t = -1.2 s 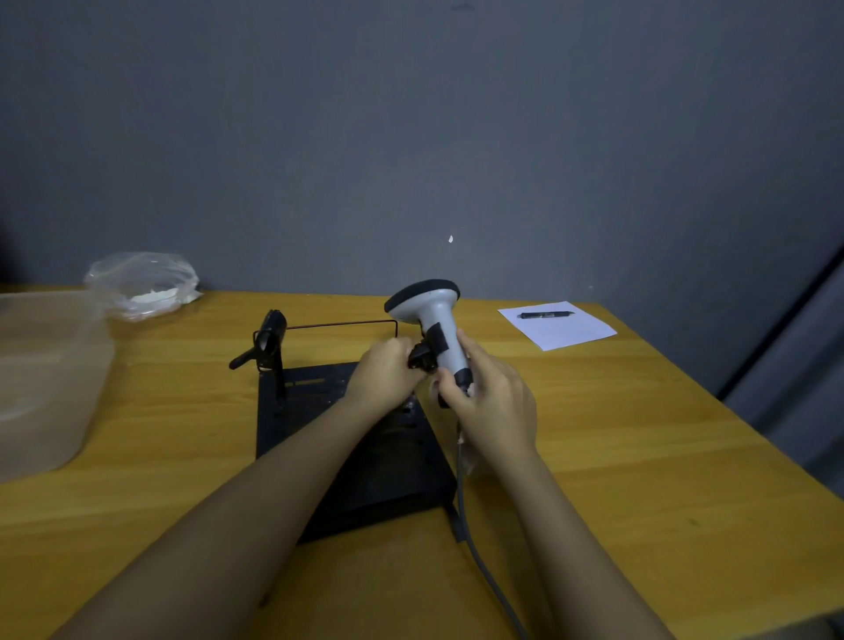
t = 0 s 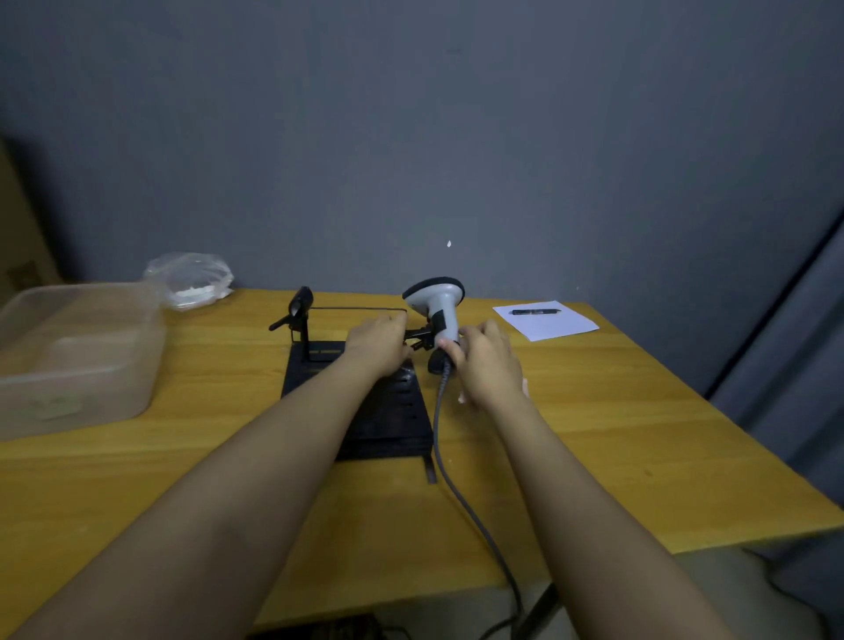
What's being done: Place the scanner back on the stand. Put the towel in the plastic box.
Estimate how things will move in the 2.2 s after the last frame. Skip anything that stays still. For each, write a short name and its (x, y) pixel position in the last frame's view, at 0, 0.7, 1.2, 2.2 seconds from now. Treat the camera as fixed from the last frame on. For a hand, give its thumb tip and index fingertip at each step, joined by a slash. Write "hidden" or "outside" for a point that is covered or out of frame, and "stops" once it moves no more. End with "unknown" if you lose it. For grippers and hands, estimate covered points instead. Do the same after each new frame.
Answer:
grey and black barcode scanner: (439, 311) (437, 309) (412, 305) (412, 305)
pink towel: (494, 393) (486, 378) (431, 315) outside
left hand: (412, 348)/(401, 318) (458, 335)/(431, 343) (374, 284)/(372, 307) outside/(1, 292)
right hand: (441, 336)/(458, 339) (483, 360)/(470, 360) (436, 276)/(431, 265) (75, 294)/(80, 281)

